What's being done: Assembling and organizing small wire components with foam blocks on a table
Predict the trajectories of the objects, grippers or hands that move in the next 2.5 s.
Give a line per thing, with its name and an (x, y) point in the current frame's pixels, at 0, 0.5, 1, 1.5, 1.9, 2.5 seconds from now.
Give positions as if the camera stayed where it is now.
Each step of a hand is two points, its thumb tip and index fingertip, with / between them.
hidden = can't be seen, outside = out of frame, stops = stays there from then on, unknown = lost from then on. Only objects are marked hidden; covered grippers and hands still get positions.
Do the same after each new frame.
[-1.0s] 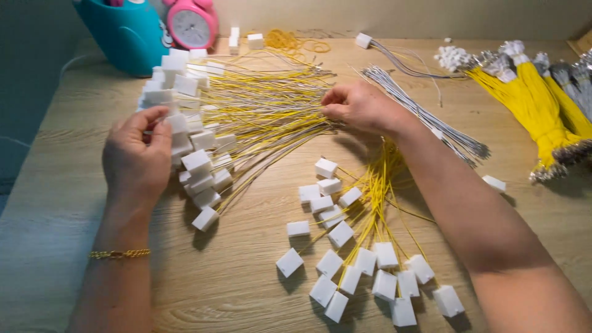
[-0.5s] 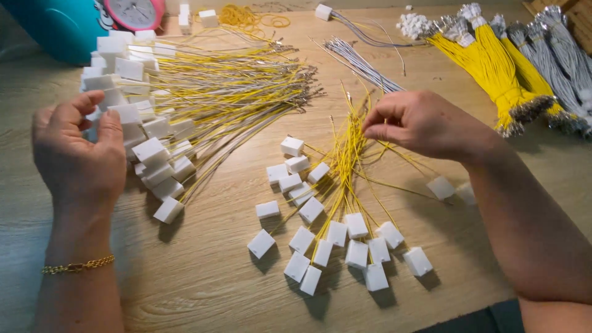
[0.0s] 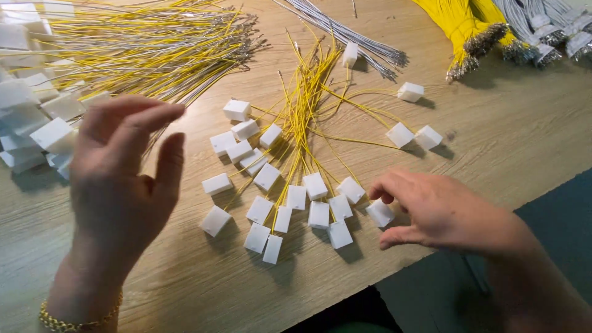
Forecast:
white block with yellow wire: (380, 213) (382, 151) (211, 142) (114, 108) (131, 114) (151, 124)
left hand: (176, 131)/(178, 108) (242, 161)/(251, 131) (219, 145)/(232, 133) (104, 118)/(104, 93) (123, 130)/(129, 101) (147, 136)/(154, 115)
right hand: (382, 247)/(376, 205) (377, 174)/(380, 147) (222, 173)/(230, 111) (247, 46)/(242, 66) (317, 27)/(309, 27) (269, 2)/(273, 3)

